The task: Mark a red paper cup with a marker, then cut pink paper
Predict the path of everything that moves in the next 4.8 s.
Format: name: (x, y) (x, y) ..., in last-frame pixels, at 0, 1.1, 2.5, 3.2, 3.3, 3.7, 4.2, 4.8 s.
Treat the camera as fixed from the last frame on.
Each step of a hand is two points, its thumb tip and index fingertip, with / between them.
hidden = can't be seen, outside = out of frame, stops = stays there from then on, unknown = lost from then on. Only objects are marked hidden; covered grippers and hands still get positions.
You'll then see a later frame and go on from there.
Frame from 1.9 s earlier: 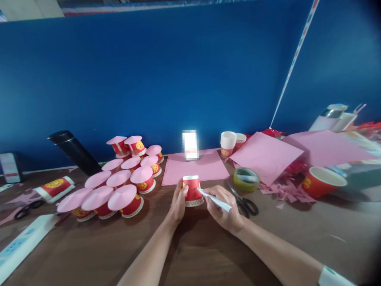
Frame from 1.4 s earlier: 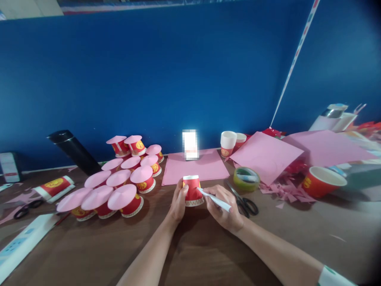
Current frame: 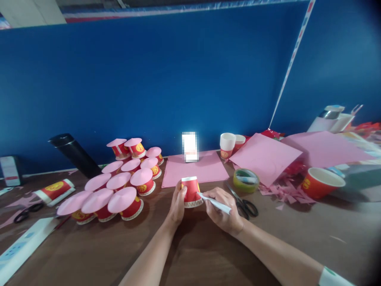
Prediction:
white marker: (216, 203) (217, 204) (216, 208) (216, 204) (217, 202) (217, 204) (214, 195) (207, 196)
left hand: (186, 187)/(190, 184) (186, 187)/(191, 184) (187, 187)/(191, 181) (187, 186)/(189, 178) (187, 186)/(189, 178) (185, 186)/(187, 179) (182, 185)/(188, 180) (176, 184)/(182, 179)
right hand: (208, 199)/(204, 199) (208, 199)/(205, 199) (207, 202)/(203, 203) (208, 199)/(203, 198) (208, 198)/(204, 197) (209, 199)/(204, 199) (209, 195)/(203, 188) (204, 203)/(198, 191)

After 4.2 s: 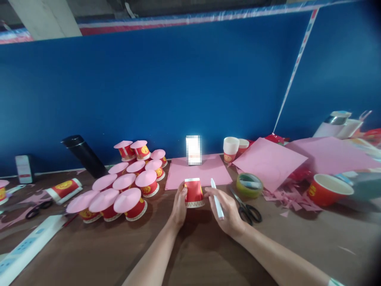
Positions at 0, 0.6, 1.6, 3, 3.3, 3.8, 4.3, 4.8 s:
red paper cup: (193, 192) (188, 190) (192, 194) (170, 214) (173, 213) (174, 209) (172, 209) (168, 208)
white marker: (217, 199) (210, 200) (211, 199) (216, 212) (218, 208) (222, 210) (221, 213) (214, 197)
left hand: (185, 188)/(191, 183) (179, 187)/(185, 182) (194, 194)/(191, 185) (173, 222)/(167, 204) (176, 223)/(167, 201) (176, 223)/(163, 199) (174, 223)/(161, 200) (170, 219)/(156, 198)
right hand: (212, 199)/(206, 191) (207, 206)/(201, 194) (212, 206)/(202, 193) (220, 224)/(208, 220) (224, 222)/(212, 213) (227, 223)/(214, 213) (229, 222)/(221, 214) (217, 204)/(216, 199)

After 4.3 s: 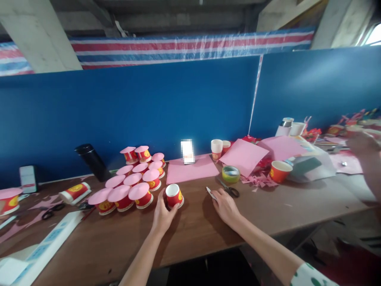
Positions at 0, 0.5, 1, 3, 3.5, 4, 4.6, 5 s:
white marker: (211, 193) (205, 183) (206, 186) (260, 162) (259, 159) (265, 150) (273, 152) (272, 151)
pink paper sheet: (244, 156) (244, 156) (244, 156) (244, 156) (243, 154) (246, 146) (251, 147) (249, 147)
yellow-green tape roll: (230, 175) (230, 175) (230, 175) (230, 175) (230, 175) (230, 175) (228, 169) (217, 160)
right hand: (216, 198)/(211, 195) (208, 188)/(206, 185) (219, 191)/(218, 188) (256, 165)/(253, 167) (256, 162)/(258, 160) (262, 149)/(265, 143) (266, 151)/(270, 145) (266, 150)/(268, 145)

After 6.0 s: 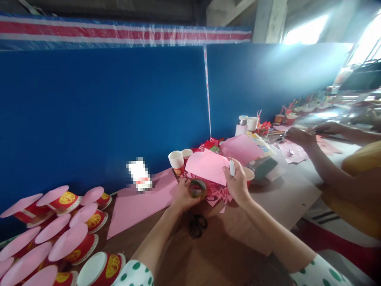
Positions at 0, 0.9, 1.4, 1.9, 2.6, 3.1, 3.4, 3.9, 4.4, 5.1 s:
white marker: (232, 168) (227, 168) (226, 168) (231, 167) (179, 199) (187, 205) (190, 197) (187, 198) (185, 199) (171, 220)
pink paper sheet: (208, 166) (202, 164) (202, 166) (205, 161) (140, 195) (148, 213) (142, 217) (140, 218) (141, 219) (147, 225)
yellow-green tape roll: (197, 188) (197, 191) (197, 193) (193, 191) (190, 195) (190, 195) (193, 188) (203, 190) (207, 190) (207, 190)
white marker cap: (193, 193) (193, 193) (193, 193) (193, 193) (193, 193) (193, 193) (193, 193) (193, 193) (187, 195) (175, 213)
left hand: (202, 197)/(196, 182) (199, 195)/(199, 192) (200, 191)/(199, 190) (190, 195)/(190, 187) (154, 210)/(153, 216) (154, 224)/(150, 227) (150, 229)/(147, 235) (149, 230)/(146, 235) (157, 225)/(156, 233) (149, 267)/(150, 259)
right hand: (225, 167)/(228, 158) (220, 166)/(223, 157) (220, 168)/(222, 158) (223, 165)/(225, 157) (170, 201)/(171, 190) (196, 205)/(191, 198) (203, 197)/(199, 192) (202, 195)/(199, 189) (194, 197)/(192, 194) (176, 222)/(183, 234)

